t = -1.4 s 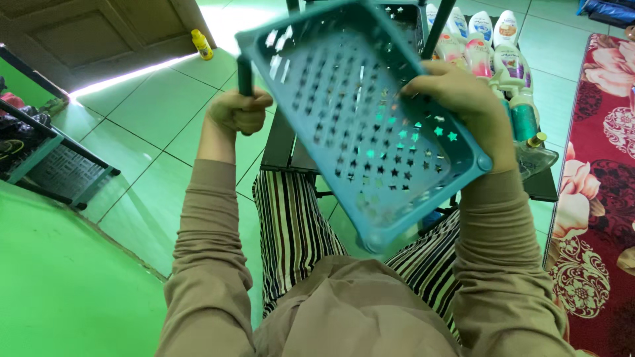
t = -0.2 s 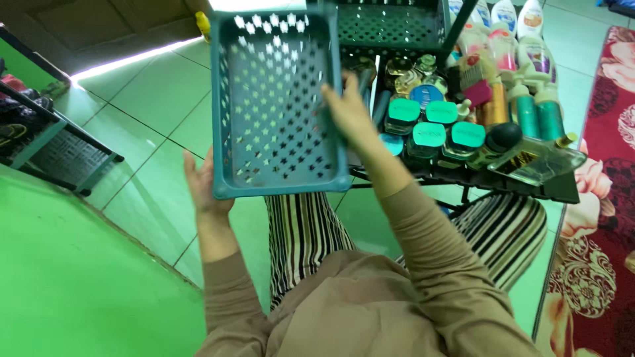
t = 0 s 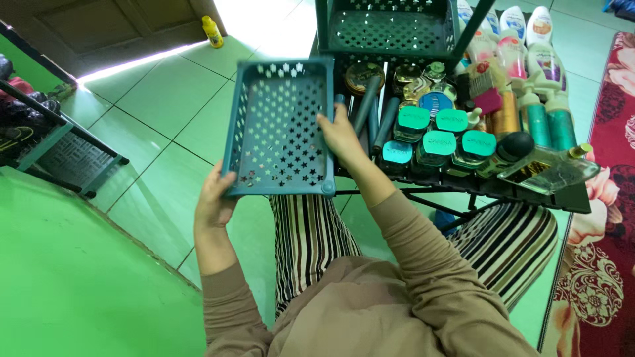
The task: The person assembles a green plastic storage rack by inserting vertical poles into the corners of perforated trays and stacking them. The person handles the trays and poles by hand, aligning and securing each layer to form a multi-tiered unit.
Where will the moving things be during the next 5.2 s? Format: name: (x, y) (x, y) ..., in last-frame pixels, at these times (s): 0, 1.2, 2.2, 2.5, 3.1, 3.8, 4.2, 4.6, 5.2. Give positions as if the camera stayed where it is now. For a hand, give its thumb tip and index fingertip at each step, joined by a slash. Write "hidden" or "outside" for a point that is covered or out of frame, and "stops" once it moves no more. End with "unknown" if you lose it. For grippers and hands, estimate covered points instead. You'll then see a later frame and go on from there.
blue-teal perforated tray: (282, 127) (305, 128) (307, 130) (316, 131) stops
green plastic pole: (321, 25) (321, 25) (321, 25) (321, 25) outside (308, 1) outside (309, 0) outside
left hand: (224, 172)/(238, 151) (265, 172)/(268, 151) (248, 183)/(251, 167) (210, 139)/(197, 113) outside outside/(322, 1) (329, 4)/(325, 15) (329, 2)/(326, 14) outside/(328, 9)
right hand: (318, 114)/(327, 103) (328, 140)/(341, 135) (365, 190)/(368, 169) (397, 156)/(399, 132) outside outside outside outside outside

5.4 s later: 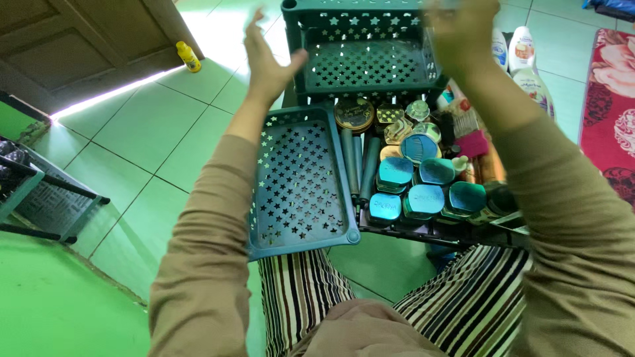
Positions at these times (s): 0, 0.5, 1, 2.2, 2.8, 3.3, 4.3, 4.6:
teal perforated tray with open corner sockets: (362, 10) (371, 14) (379, 17) (384, 10) outside outside outside outside
green plastic pole: (461, 55) (455, 65) (453, 55) (459, 48) (453, 60) (457, 55) (450, 72) (450, 70)
right hand: (427, 15)/(439, 4) (468, 45)/(494, 29) (444, 35)/(456, 31) (442, 46)/(450, 43) (434, 52)/(442, 57) (441, 52)/(461, 47) (434, 58)/(448, 53) (433, 60)/(446, 53)

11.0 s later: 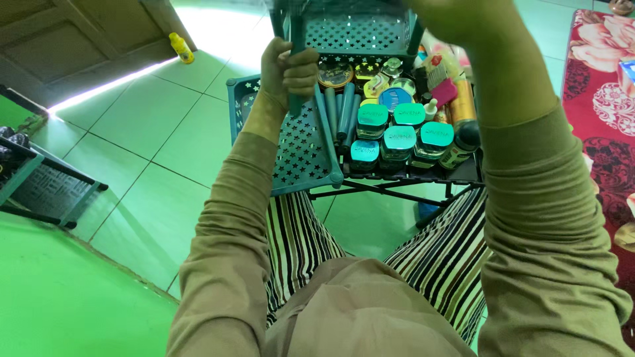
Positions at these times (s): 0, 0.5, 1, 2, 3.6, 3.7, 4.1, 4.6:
green perforated tray with short feet: (352, 32) (352, 32) (352, 32) (352, 32) (352, 32) (357, 31) (353, 31) (336, 23)
green plastic pole: (296, 64) (348, 82) (349, 89) (352, 108) stops
left hand: (290, 38)/(286, 62) (359, 80)/(341, 83) (181, 86)/(221, 74) (240, 167)/(226, 125) (279, 53)/(253, 32) (285, 60)/(268, 45) (296, 68)/(291, 51) (291, 73)/(287, 60)

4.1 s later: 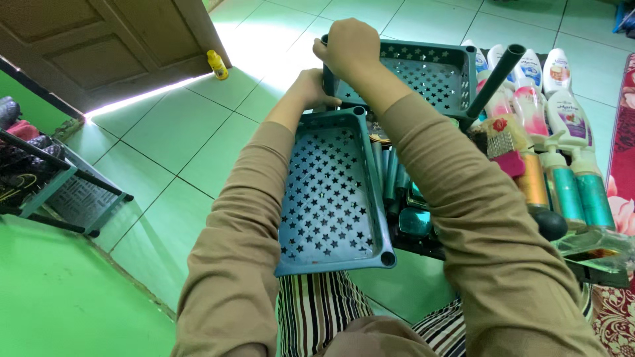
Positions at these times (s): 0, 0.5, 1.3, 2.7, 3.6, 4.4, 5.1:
green perforated tray with short feet: (409, 79) (392, 71) (399, 70) (399, 69) (395, 74) (391, 72) (395, 68)
green plastic pole: (329, 69) (329, 72) (328, 76) (336, 71) (389, 162) (387, 167) (387, 167)
green plastic pole: (494, 83) (494, 83) (494, 83) (494, 83) (494, 83) (485, 57) (482, 61)
right hand: (317, 39)/(340, 49) (318, 52)/(338, 47) (322, 55)/(343, 60) (344, 91)/(345, 78) (381, 155)/(400, 125) (461, 73)/(468, 69) (468, 88)/(475, 89)

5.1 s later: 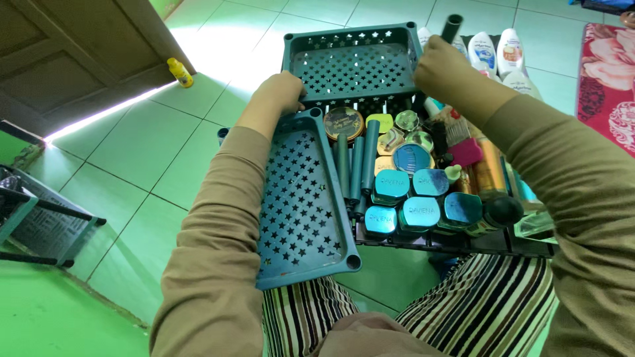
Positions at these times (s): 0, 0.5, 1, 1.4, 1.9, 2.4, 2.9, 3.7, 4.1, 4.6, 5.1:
green perforated tray with short feet: (352, 65) (357, 68) (356, 63) (351, 61) (170, 86) (285, 192) (285, 210) (295, 210) (299, 210) (302, 210) (305, 215)
green plastic pole: (442, 50) (419, 41) (358, 160) (364, 169) stops
left hand: (301, 110)/(302, 96) (303, 110)/(303, 96) (310, 88)/(299, 73) (289, 68)/(278, 75) (214, 83)/(206, 80) (342, 252)/(270, 237) (312, 298)/(272, 282) (265, 293)/(238, 295) (234, 312)/(223, 264) (247, 308)/(232, 248) (273, 319)/(208, 306)
right hand: (432, 78)/(438, 78) (401, 58)/(414, 47) (345, 146)/(368, 128) (407, 237)/(412, 180) (410, 248)/(427, 186) (352, 239)/(371, 185) (369, 235)/(364, 189) (372, 229)/(374, 189) (398, 226)/(392, 189) (370, 234)/(377, 197) (401, 260)/(423, 225)

